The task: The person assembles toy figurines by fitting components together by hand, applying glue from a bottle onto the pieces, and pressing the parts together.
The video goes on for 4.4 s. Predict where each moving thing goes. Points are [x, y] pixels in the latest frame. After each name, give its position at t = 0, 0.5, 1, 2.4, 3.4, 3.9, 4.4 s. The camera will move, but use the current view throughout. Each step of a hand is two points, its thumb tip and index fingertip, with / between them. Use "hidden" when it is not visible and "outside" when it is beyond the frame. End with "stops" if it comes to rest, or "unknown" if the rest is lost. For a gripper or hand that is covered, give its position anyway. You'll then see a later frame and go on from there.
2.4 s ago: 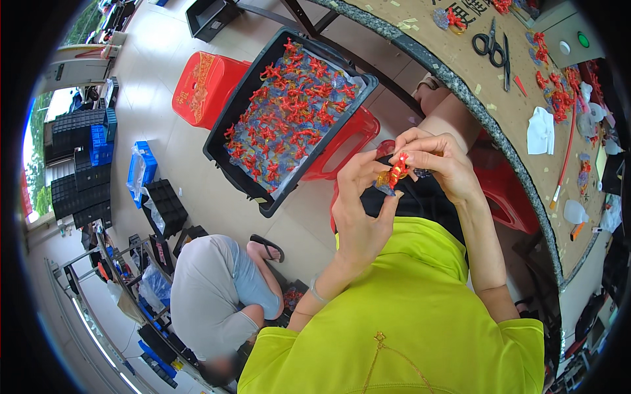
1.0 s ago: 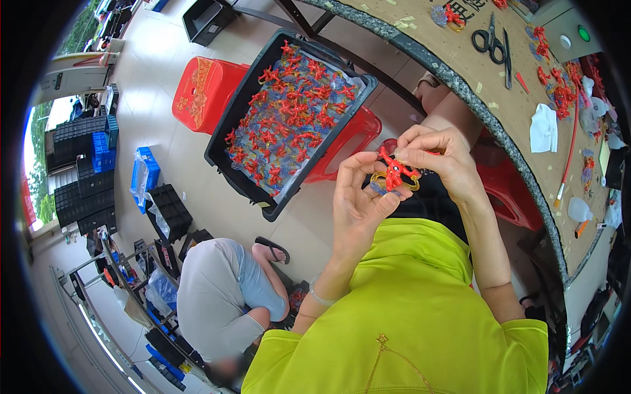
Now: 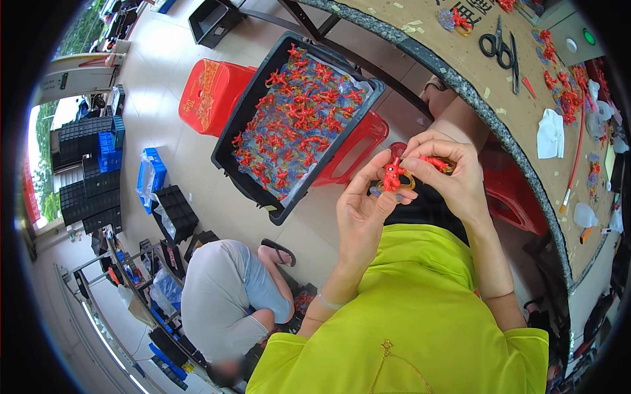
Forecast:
red horse figurine with gold and blue base: [394, 177] [397, 178] [391, 180] [398, 186] [381, 172] [377, 177] [376, 179]
left hand: [396, 193]/[385, 154] [403, 197]/[387, 153] [408, 200]/[380, 154] [379, 188]/[392, 155] [387, 184]/[371, 154] [381, 192]/[368, 159] [381, 193]/[363, 161]

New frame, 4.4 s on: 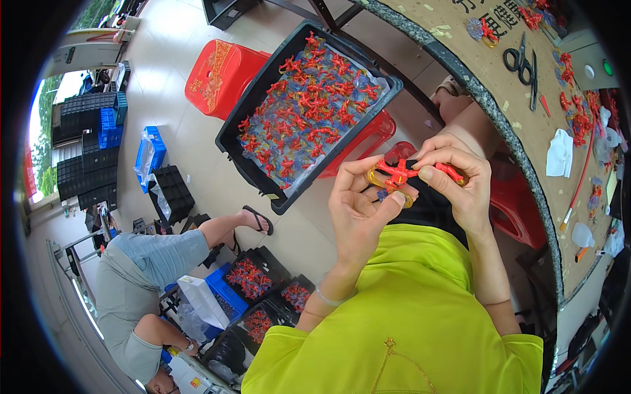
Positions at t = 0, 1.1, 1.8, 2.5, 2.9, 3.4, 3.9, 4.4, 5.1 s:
red horse figurine with gold and blue base: [394, 178] [397, 189] [383, 176] [394, 199] [397, 193] [397, 204] [393, 193] [400, 194] [525, 108]
red horse figurine with gold and blue base: [451, 173] [438, 171] [439, 154] [446, 149] [426, 157] [424, 162] [425, 179] [440, 177] [574, 170]
left hand: [398, 193]/[382, 159] [405, 200]/[386, 168] [385, 190]/[371, 157] [409, 176]/[415, 180] [421, 171]/[423, 168] [411, 170]/[428, 174] [419, 188]/[409, 191] [436, 194]/[422, 184] [518, 64]/[513, 96]
right hand: [422, 174]/[420, 165] [410, 176]/[404, 176] [454, 136]/[416, 137] [472, 136]/[430, 121] [452, 161]/[435, 137] [447, 158]/[445, 151] [437, 158]/[429, 151] [455, 158]/[446, 159] [592, 174]/[584, 166]

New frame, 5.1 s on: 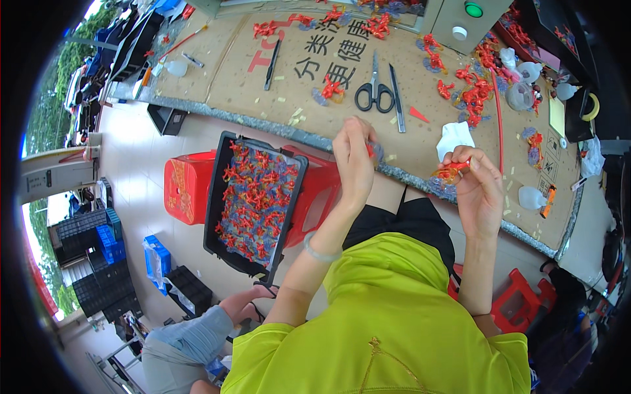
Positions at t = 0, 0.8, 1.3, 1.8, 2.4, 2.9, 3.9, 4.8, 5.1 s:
red horse figurine with gold and blue base: [373, 152] [400, 121] stops
red horse figurine with gold and blue base: [449, 174] [412, 169] [397, 173] [392, 175] [391, 182] [389, 181] [471, 194] [431, 183] [429, 183]
white plastic glue bottle: [531, 198] [531, 198] [531, 198] [531, 198] [531, 198] [531, 198] [533, 198] [482, 220] [477, 220]
left hand: [350, 116]/[364, 143] [405, 178]/[421, 160] [392, 177]/[403, 162] [387, 183]/[383, 154] [392, 190]/[379, 159] [393, 194]/[375, 162] [468, 197]/[473, 175] [431, 194]/[430, 162] [429, 196]/[427, 161]
right hand: [479, 162]/[462, 162] [441, 151]/[424, 153] [417, 160]/[410, 158] [409, 163]/[404, 161] [400, 164]/[394, 169] [400, 166]/[395, 167] [526, 199]/[545, 194] [468, 229]/[478, 211] [464, 230]/[473, 209]

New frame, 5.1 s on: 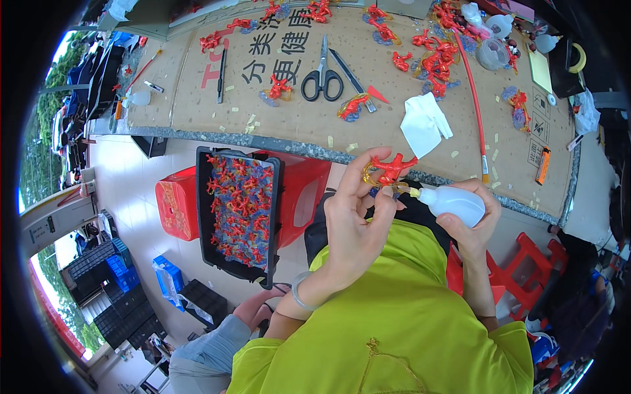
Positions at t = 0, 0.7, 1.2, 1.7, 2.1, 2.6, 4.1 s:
red horse figurine with gold and blue base: [388, 172] [386, 169] [380, 172] [383, 173] [385, 179] [390, 197] [255, 322]
white plastic glue bottle: [455, 204] [450, 222] [484, 212] [531, 155] [522, 149] [520, 149] [278, 366]
left hand: [390, 186]/[383, 148] [385, 190]/[378, 148] [377, 183]/[375, 147] [387, 190]/[386, 151] [390, 194]/[385, 160] [386, 202]/[384, 178] [262, 318]/[234, 309]
right hand: [440, 217]/[449, 191] [427, 231]/[453, 203] [472, 224]/[482, 190] [522, 154]/[534, 143] [514, 148]/[524, 140] [513, 148]/[523, 140] [475, 100]/[490, 83]

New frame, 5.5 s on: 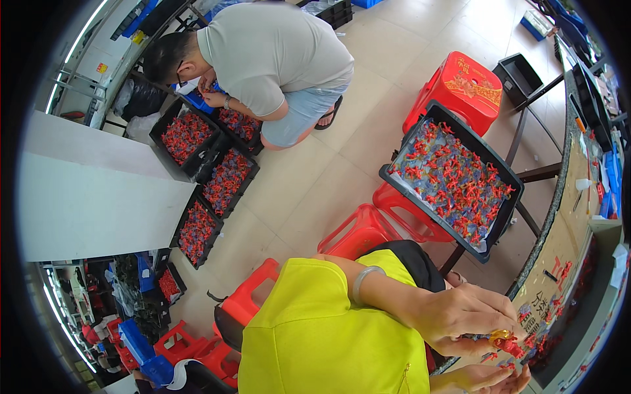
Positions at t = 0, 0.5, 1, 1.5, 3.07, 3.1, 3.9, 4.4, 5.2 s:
red horse figurine with gold and blue base: [505, 343] [502, 330] [523, 316] [525, 317] [489, 345] [490, 345] [492, 337] [487, 322] [453, 262]
left hand: [492, 346]/[518, 329] [489, 333]/[518, 316] [510, 320]/[534, 306] [515, 325]/[531, 310] [481, 347]/[490, 343] [482, 346]/[491, 343] [483, 341]/[494, 336] [482, 328]/[494, 320] [441, 273]/[439, 265]
right hand: [504, 380]/[523, 383] [512, 360]/[529, 368] [513, 374]/[522, 379] [503, 376]/[510, 381] [491, 355]/[497, 348] [492, 354]/[498, 348] [493, 345]/[501, 339] [491, 331]/[494, 324] [469, 274]/[465, 260]

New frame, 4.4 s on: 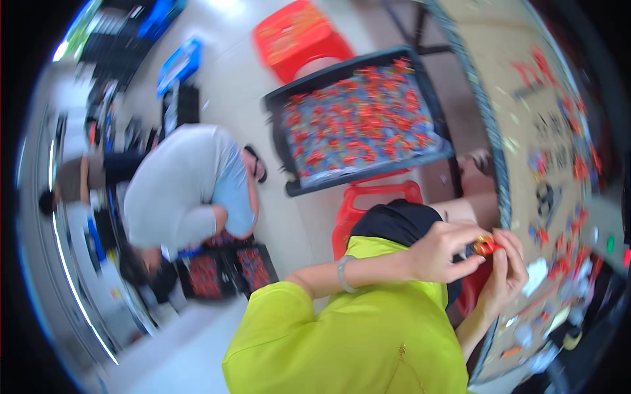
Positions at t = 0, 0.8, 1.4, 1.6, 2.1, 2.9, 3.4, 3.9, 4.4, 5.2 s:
red horse figurine with gold and blue base: [482, 246] [343, 255] [295, 262] [290, 259] [280, 265] [279, 282] [275, 289] [279, 289] [281, 287] [284, 280]
left hand: [477, 260]/[487, 240] [332, 279]/[334, 267] [297, 274]/[299, 262] [294, 271]/[295, 260] [284, 277]/[285, 266] [283, 293]/[284, 283] [280, 300]/[282, 290] [283, 301]/[284, 290] [287, 299]/[287, 289] [290, 293]/[291, 283]
right hand: [499, 250]/[497, 237] [364, 255]/[359, 238] [407, 225]/[410, 220] [407, 235]/[410, 235] [363, 285]/[371, 266] unknown

